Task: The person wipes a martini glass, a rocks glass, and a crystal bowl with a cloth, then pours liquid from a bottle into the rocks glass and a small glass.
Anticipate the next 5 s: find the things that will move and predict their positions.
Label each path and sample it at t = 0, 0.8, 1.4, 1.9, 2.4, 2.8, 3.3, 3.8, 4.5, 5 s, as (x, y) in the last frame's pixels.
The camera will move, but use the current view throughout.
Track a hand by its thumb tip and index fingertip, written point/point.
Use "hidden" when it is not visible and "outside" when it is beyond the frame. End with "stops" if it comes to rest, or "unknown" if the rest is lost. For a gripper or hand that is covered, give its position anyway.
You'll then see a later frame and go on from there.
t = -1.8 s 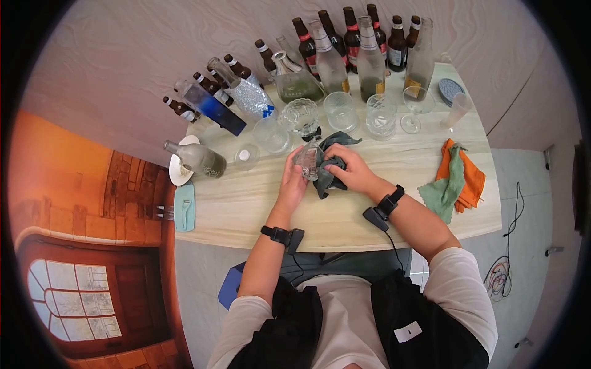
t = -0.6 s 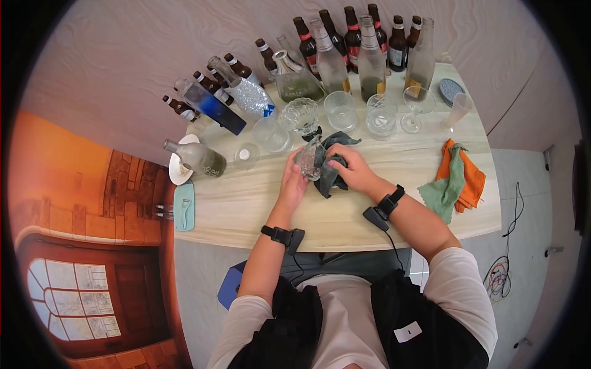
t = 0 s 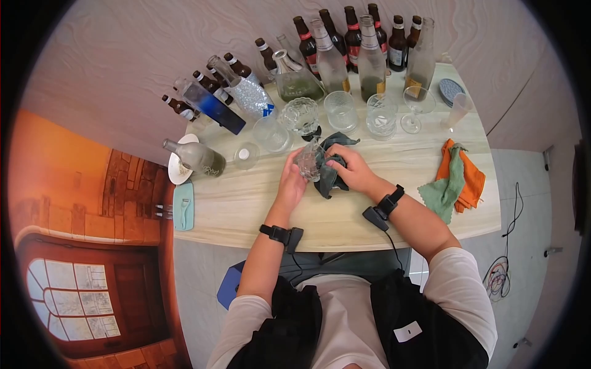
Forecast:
patterned rocks glass: (310, 161) (309, 176) (233, 160) (231, 152) (233, 150) stops
dark grey cloth: (330, 168) (341, 158) (335, 160) (333, 162) (333, 163) (333, 164) (333, 164) (332, 164) (333, 164) (413, 159)
left hand: (294, 164)/(303, 148) (315, 191)/(310, 161) (250, 163)/(225, 153) (247, 151)/(226, 150) (249, 150)/(227, 148) (249, 152)/(227, 148) (239, 163)/(246, 166) (266, 160)/(266, 178) (274, 159)/(274, 176) (277, 161)/(277, 176)
right hand: (328, 164)/(329, 160) (339, 147)/(333, 146) (336, 148)/(333, 148) (334, 150)/(331, 152) (333, 151)/(332, 153) (332, 152)/(331, 153) (332, 151)/(331, 153) (331, 152)/(330, 153) (331, 151)/(329, 151) (416, 153)/(420, 143)

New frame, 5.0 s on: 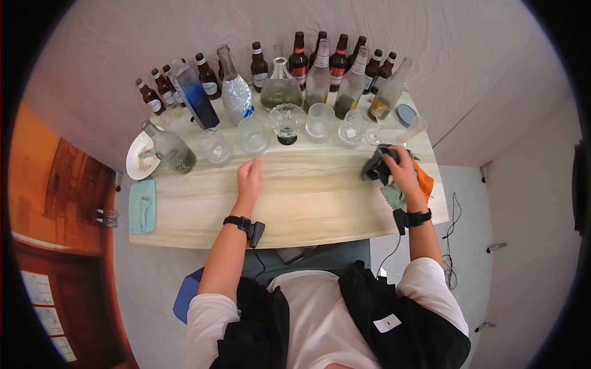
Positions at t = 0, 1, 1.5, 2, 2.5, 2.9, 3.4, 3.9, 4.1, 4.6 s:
dark grey cloth: (379, 164) (394, 159) stops
martini glass: (377, 125) (377, 125) (399, 127) (328, 176) (316, 175) stops
left hand: (259, 159)/(257, 174) (262, 160)/(260, 172) (262, 161)/(260, 172) (262, 159)/(262, 171) (262, 161)/(262, 170) (263, 161)/(260, 172) (260, 159)/(257, 172) (274, 125)/(276, 138) (283, 136)/(280, 148) (301, 142)/(303, 147)
right hand: (384, 159)/(386, 151) (377, 132)/(388, 123) (385, 129)/(388, 124) (319, 186)/(317, 176) (309, 187)/(305, 176) (329, 150)/(323, 145) (327, 147)/(323, 146) stops

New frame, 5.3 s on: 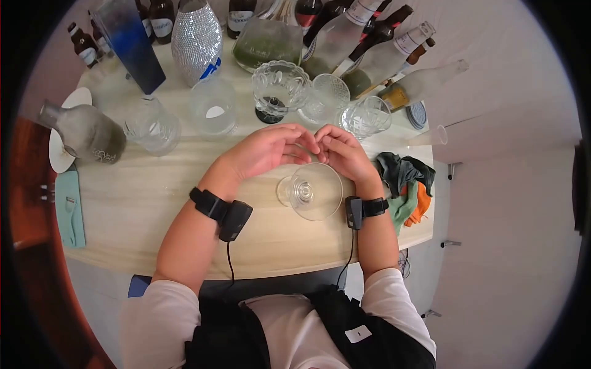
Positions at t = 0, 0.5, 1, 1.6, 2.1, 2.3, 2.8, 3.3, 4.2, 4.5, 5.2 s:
martini glass: (310, 191) (310, 191) (310, 191) (312, 193) (309, 190) (305, 185) (307, 177) stops
clear bottle with yellow label: (417, 87) (417, 87) (417, 87) (417, 87) (417, 87) (417, 87) (417, 87) (417, 87) (417, 87) (417, 87) (418, 101)
left hand: (295, 130)/(310, 139) (298, 129)/(311, 139) (305, 136)/(326, 157) (312, 153)/(330, 186) (306, 156)/(325, 187) (304, 151)/(323, 180) (302, 145)/(322, 170) (301, 144)/(323, 170) (301, 143)/(321, 168) stops
right hand: (326, 139)/(318, 140) (328, 139)/(320, 139) (328, 138)/(320, 139) (329, 139)/(321, 140) (348, 147)/(339, 145) (397, 145)/(391, 142) (431, 139)/(428, 136) (419, 139)/(413, 138) (430, 114)/(433, 109) (412, 98)/(427, 99) (407, 97)/(420, 94)

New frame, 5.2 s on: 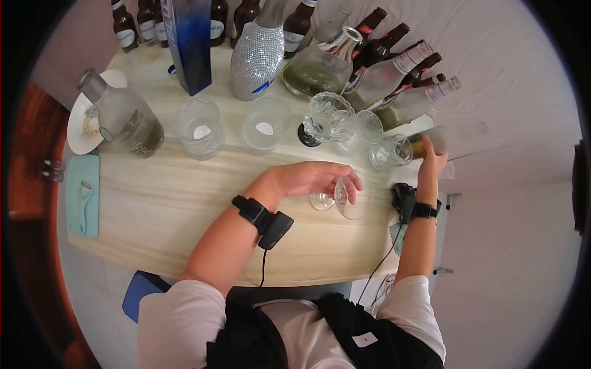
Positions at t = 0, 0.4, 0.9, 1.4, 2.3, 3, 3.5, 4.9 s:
clear bottle with yellow label: (434, 141) (460, 187) (412, 220) (399, 226) (401, 229) hidden hidden (418, 219)
right hand: (426, 137)/(436, 135) (444, 191)/(458, 176) (395, 245)/(414, 209) (398, 250)/(412, 214) (406, 252)/(419, 215) unknown

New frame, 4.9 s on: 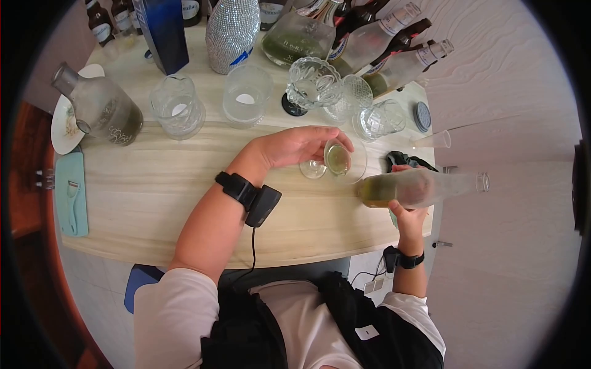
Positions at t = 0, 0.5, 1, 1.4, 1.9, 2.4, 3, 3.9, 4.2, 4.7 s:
martini glass: (339, 160) (340, 153) (342, 151) (342, 150) (342, 150) (362, 157) (402, 156) (417, 127) stops
clear bottle with yellow label: (416, 187) (405, 191) (395, 200) stops
left hand: (336, 129)/(350, 152) (334, 123)/(350, 141) (334, 122)/(352, 139) (330, 117)/(352, 129) (325, 119)/(346, 120) (324, 119)/(345, 119) (326, 120)/(345, 121) stops
right hand: (390, 202)/(415, 167) (375, 207)/(404, 166) (385, 221)/(396, 166) (378, 170)/(372, 160) (339, 169)/(323, 146) (355, 170)/(346, 159) (386, 163)/(385, 158) (405, 130)/(405, 126) (412, 143)/(417, 133) (386, 142)/(404, 116)

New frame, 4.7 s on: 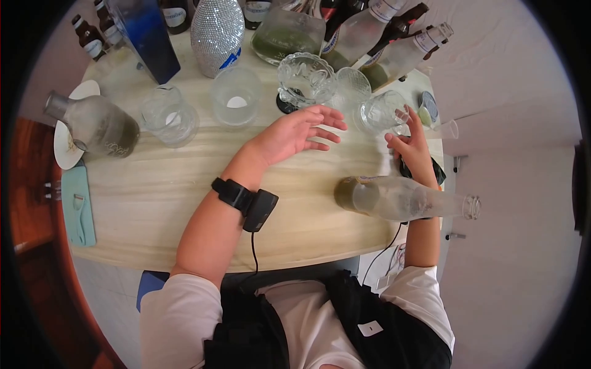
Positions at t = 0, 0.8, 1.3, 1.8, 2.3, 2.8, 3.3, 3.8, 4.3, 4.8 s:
clear bottle with yellow label: (400, 198) (400, 198) (400, 198) (400, 198) (396, 196) (391, 187) (376, 167) (375, 179) (375, 182) (374, 183)
cut-glass tumbler: (383, 112) (372, 132) (343, 140) (339, 144) (336, 152) (299, 177) (296, 179) (297, 176) stops
left hand: (321, 113)/(341, 118) (326, 118)/(347, 116) (332, 129)/(348, 112) (335, 172)/(348, 124) (328, 180)/(347, 134) (299, 206)/(310, 154) (300, 203)/(301, 155) (303, 200)/(302, 152) (303, 197)/(300, 149) (304, 197)/(301, 147)
right hand: (388, 136)/(406, 108) (376, 156)/(378, 112) (361, 161)/(351, 115) (405, 201)/(409, 159) (372, 226)/(388, 167) (371, 220)/(386, 165) (385, 203)/(398, 156) (396, 208)/(399, 167) (398, 213)/(399, 174) (401, 213)/(400, 175)

